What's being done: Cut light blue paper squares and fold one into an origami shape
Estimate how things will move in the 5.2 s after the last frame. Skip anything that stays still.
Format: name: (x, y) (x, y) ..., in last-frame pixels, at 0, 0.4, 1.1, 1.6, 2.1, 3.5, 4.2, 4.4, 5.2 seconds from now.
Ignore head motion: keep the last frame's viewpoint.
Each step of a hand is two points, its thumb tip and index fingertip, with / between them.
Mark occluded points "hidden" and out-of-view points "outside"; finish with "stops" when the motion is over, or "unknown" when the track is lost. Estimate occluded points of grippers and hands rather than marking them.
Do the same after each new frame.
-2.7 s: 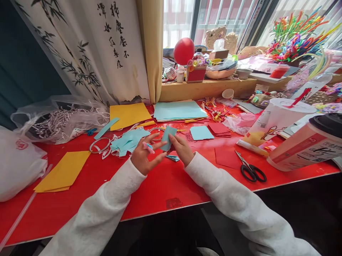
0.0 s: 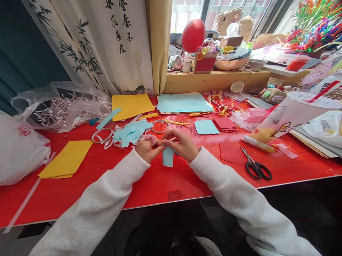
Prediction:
light blue origami paper: (168, 156) (169, 158) (174, 132) (163, 140) (164, 146) (165, 146) (167, 156) (168, 153) (171, 141)
small pink pen: (150, 139) (153, 140) (153, 139) (145, 134) (144, 135) (143, 135) (151, 139) (152, 139) (161, 147)
left hand: (166, 146)/(161, 149) (168, 148)/(163, 150) (163, 134)/(168, 150) (164, 139)/(161, 141) (161, 136)/(158, 140) (162, 137)/(159, 140) (166, 146)/(164, 147) (167, 146)/(164, 149) (171, 151)/(170, 141)
right hand: (163, 142)/(165, 141) (162, 144)/(164, 144) (182, 125)/(181, 128) (168, 133)/(168, 133) (163, 141)/(168, 144) (165, 139)/(170, 142) (164, 142)/(167, 144) (164, 141)/(167, 143) (169, 130)/(170, 134)

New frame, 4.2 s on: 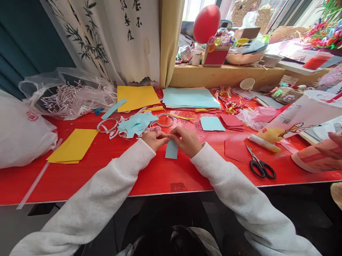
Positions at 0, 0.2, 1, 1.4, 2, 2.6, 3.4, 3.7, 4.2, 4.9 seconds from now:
light blue origami paper: (172, 149) (173, 146) (176, 134) (175, 136) (170, 136) (171, 142) (171, 144) (170, 144) (170, 146) (169, 148)
small pink pen: (157, 131) (157, 131) (166, 139) (157, 130) (152, 127) (152, 128) (155, 128) stops
left hand: (171, 139)/(169, 140) (172, 139)/(168, 142) (175, 144)/(175, 135) (174, 139)/(172, 128) (168, 130)/(167, 126) (168, 133)/(170, 130) (172, 136)/(170, 132) (171, 135)/(170, 133) (172, 137)/(169, 134) (171, 136)/(166, 139)
right hand: (169, 135)/(171, 137) (170, 133)/(172, 136) (176, 123)/(176, 127) (174, 128)/(175, 123) (176, 130)/(173, 128) (175, 130)/(174, 133) (172, 132)/(172, 135) (172, 132)/(172, 135) (171, 133)/(172, 137) (170, 135)/(171, 139)

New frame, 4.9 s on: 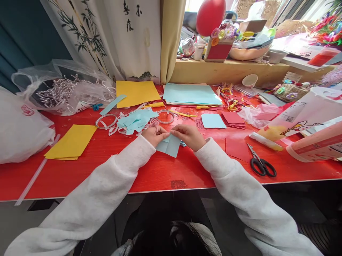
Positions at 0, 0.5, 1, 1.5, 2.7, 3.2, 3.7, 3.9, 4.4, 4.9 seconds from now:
light blue origami paper: (169, 145) (171, 143) (171, 137) (169, 140) (168, 143) (168, 143) (168, 148) (167, 147) (168, 145) (170, 146)
right hand: (171, 132)/(172, 136) (173, 129)/(172, 133) (178, 121)/(172, 126) (172, 132)/(173, 140) (170, 140)/(170, 142) (169, 138)/(169, 141) (168, 142)/(170, 145) (167, 144)/(174, 146) (169, 136)/(171, 140) (170, 135)/(175, 139)

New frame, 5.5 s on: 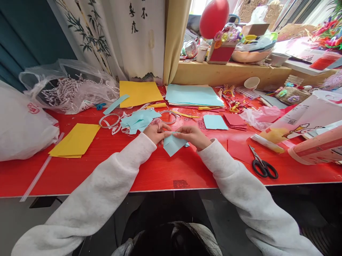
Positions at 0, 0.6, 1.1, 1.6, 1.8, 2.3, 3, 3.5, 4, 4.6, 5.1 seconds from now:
light blue origami paper: (173, 144) (173, 145) (174, 137) (168, 136) (167, 136) (165, 135) (166, 136) (166, 137) (167, 138) (170, 143) (171, 144)
left hand: (173, 132)/(171, 131) (174, 132)/(170, 132) (168, 135)/(170, 130) (170, 132)/(167, 127) (169, 132)/(168, 127) (172, 133)/(172, 128) (171, 133)/(168, 129) (170, 132)/(168, 127) (171, 132)/(168, 128) (173, 136)/(172, 138) (174, 137)/(170, 143)
right hand: (173, 134)/(175, 137) (173, 134)/(173, 137) (176, 132)/(177, 133) (174, 132)/(175, 134) (174, 131)/(173, 132) (174, 133)/(172, 129) (174, 129)/(171, 129) (171, 132)/(172, 136) (172, 131)/(176, 140) (173, 129)/(177, 137) (174, 129)/(178, 138)

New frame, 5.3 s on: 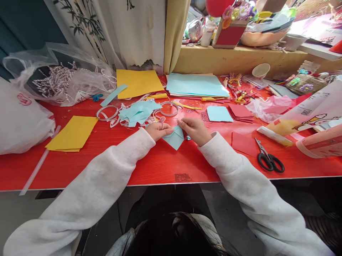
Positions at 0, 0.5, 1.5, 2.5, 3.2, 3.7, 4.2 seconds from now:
small pink pen: (162, 122) (161, 122) (163, 126) (157, 117) stops
left hand: (177, 130)/(174, 135) (176, 134)/(175, 135) (177, 140)/(178, 138) (175, 128)/(174, 127) (173, 129)/(173, 128) (173, 128)/(171, 129) (174, 125)/(168, 131)
right hand: (176, 121)/(182, 131) (176, 119)/(179, 128) (178, 121)/(181, 126) (175, 127)/(173, 137) (171, 133)/(169, 139) (171, 130)/(173, 140) (169, 140)/(172, 145)

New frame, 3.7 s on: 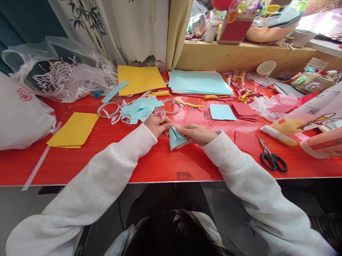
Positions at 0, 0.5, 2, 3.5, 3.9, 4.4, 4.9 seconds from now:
light blue origami paper: (177, 139) (177, 140) (175, 140) (176, 142) (180, 140) (185, 138) (180, 140)
right hand: (173, 128)/(175, 137) (171, 137)/(174, 143) (172, 139)/(175, 141) (172, 142)/(173, 146) (176, 141)/(171, 142) (178, 133)/(178, 141) (174, 137)/(172, 141)

